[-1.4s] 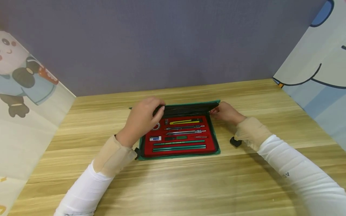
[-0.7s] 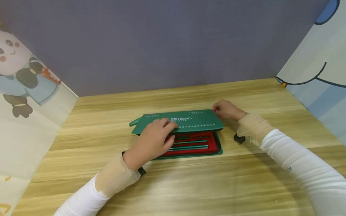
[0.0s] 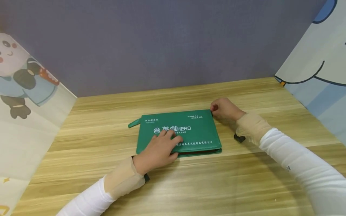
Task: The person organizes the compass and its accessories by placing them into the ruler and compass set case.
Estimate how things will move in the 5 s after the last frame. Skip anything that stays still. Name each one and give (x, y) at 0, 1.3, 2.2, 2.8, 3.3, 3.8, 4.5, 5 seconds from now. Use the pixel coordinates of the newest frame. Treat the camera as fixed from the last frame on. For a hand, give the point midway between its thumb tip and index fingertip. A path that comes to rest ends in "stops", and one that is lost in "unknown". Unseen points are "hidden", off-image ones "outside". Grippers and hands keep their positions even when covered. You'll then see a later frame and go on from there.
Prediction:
right hand: (215, 113) (220, 117) (226, 133) (230, 152) (218, 154) (192, 157) (195, 154) (203, 142)

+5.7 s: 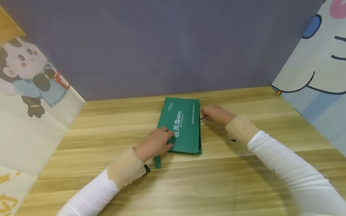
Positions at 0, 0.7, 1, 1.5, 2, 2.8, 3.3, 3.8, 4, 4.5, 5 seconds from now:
left hand: (175, 141) (178, 129) (181, 127) (182, 126) stops
right hand: (209, 115) (205, 119) (205, 118) (205, 118) (206, 124) (212, 147) (210, 150) (211, 151) (213, 146) (214, 146) (208, 153)

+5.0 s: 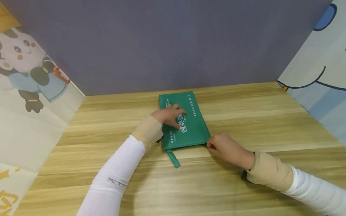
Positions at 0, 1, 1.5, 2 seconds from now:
right hand: (211, 151) (176, 154) (174, 156) (171, 157)

